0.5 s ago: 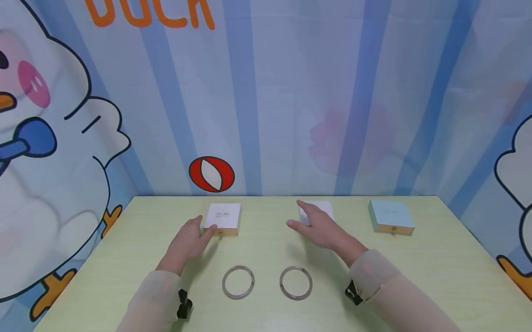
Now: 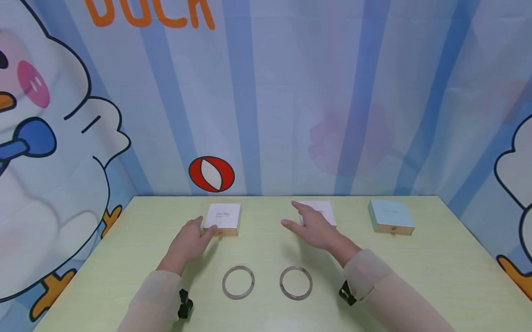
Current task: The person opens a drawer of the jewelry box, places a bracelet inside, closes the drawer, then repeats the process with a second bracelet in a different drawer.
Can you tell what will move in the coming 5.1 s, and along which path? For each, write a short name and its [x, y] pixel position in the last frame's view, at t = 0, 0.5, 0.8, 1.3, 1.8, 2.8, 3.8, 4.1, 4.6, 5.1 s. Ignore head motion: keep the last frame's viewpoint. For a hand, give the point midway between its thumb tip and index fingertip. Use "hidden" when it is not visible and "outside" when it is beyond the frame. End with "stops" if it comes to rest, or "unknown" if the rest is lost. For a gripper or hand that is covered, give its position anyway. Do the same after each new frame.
right hand: [285, 207] [278, 209] [276, 210] [270, 211] [263, 213] [250, 221] [240, 223] [238, 224] [234, 225] [233, 227]

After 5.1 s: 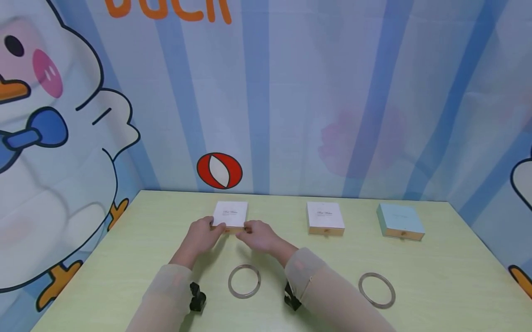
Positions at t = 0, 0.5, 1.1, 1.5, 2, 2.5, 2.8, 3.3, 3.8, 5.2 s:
white jewelry box with drawer: [230, 216] [230, 217] [232, 219] [233, 220] [235, 221] [237, 221] [237, 222] [239, 222] stops
right hand: [240, 226] [243, 224] [246, 224] [249, 223] [251, 224] [254, 221] [254, 221] [257, 221] [258, 221] [255, 236]

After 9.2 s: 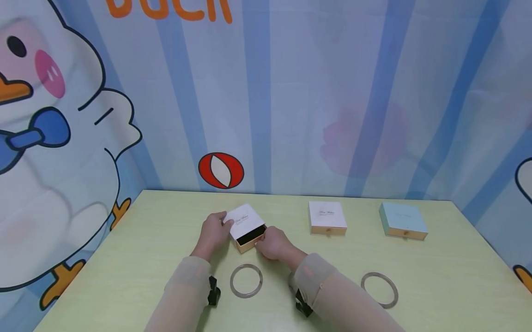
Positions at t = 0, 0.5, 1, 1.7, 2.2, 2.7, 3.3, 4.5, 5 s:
right hand: [261, 241] [262, 241] [263, 243] [264, 243] [265, 245] [266, 247] [268, 248] [270, 250] [271, 252]

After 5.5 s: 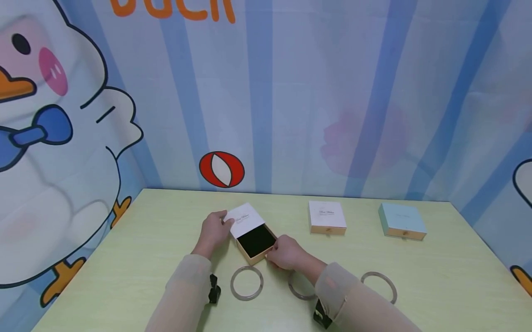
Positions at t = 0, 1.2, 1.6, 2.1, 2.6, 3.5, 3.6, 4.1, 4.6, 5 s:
right hand: [271, 253] [271, 255] [271, 254] [267, 258] [265, 261] [260, 270] stops

